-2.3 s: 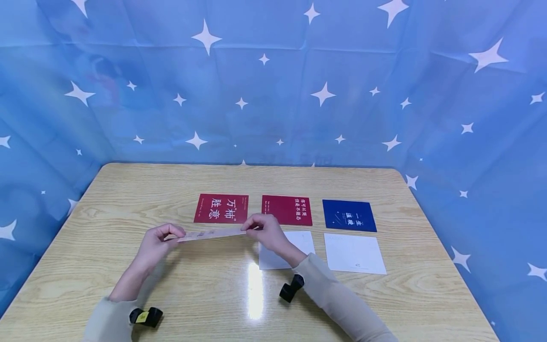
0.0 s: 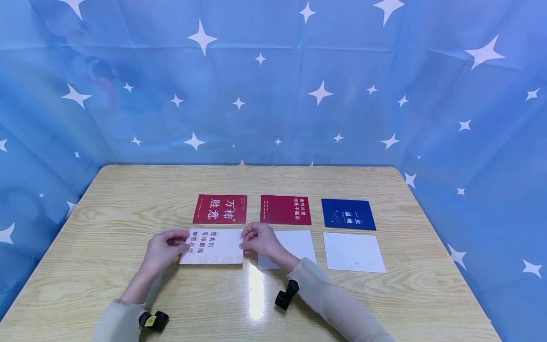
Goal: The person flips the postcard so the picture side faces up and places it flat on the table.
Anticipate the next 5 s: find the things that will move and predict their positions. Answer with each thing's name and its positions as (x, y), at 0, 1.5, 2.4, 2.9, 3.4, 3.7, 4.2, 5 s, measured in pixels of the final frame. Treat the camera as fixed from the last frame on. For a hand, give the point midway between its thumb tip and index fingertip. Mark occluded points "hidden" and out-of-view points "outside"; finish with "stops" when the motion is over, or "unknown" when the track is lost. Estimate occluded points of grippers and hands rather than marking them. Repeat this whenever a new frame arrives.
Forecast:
white postcard with four uneven lines of red Chinese text: (287, 249) (287, 249) (287, 249) (286, 249) (286, 249) (286, 249) (286, 244) (288, 233)
left hand: (194, 241) (212, 236) (266, 239) (269, 241) (270, 239) (270, 241) (269, 236) (267, 230)
right hand: (247, 242) (267, 237) (309, 236) (309, 240) (308, 239) (310, 239) (317, 240) (324, 233)

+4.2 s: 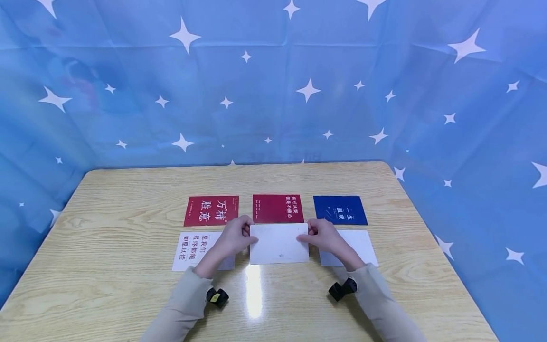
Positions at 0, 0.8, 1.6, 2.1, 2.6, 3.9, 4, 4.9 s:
white postcard with four uneven lines of red Chinese text: (279, 243) (280, 231) (280, 230) (281, 230) (279, 232) (280, 249) stops
left hand: (262, 235) (260, 230) (259, 230) (258, 231) (259, 228) (260, 243) stops

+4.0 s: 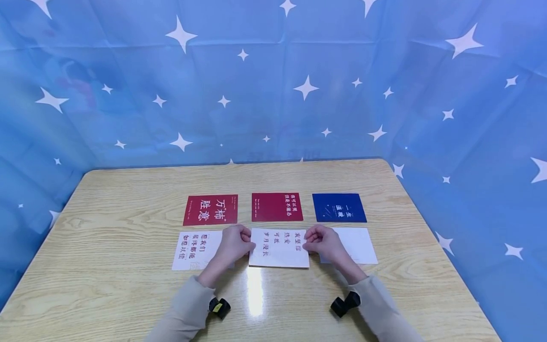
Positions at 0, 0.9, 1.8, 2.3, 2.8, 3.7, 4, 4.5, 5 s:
white postcard with red and pale Chinese text: (347, 245) (347, 245) (347, 245) (347, 245) (348, 245) (348, 245) (348, 243) (351, 234) (350, 232)
left hand: (259, 242) (256, 244) (311, 231) (326, 237) (326, 238) (328, 233) (329, 233) (328, 227) (328, 226)
right hand: (312, 243) (307, 244) (350, 232) (369, 236) (370, 238) (374, 242) (380, 242) (385, 238) (385, 236)

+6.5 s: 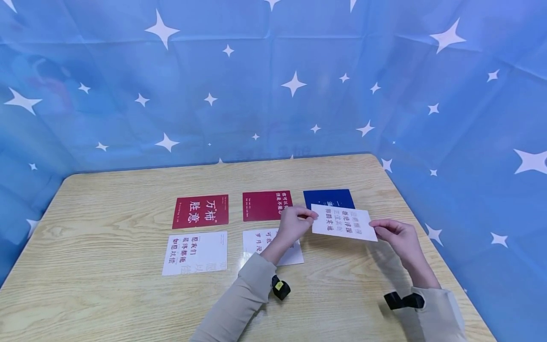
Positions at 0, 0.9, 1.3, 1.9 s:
white postcard with red and pale Chinese text: (343, 222) (342, 225) (345, 227) (344, 239)
left hand: (322, 218) (321, 217) (323, 221) (322, 239)
right hand: (379, 226) (379, 226) (380, 228) (377, 240)

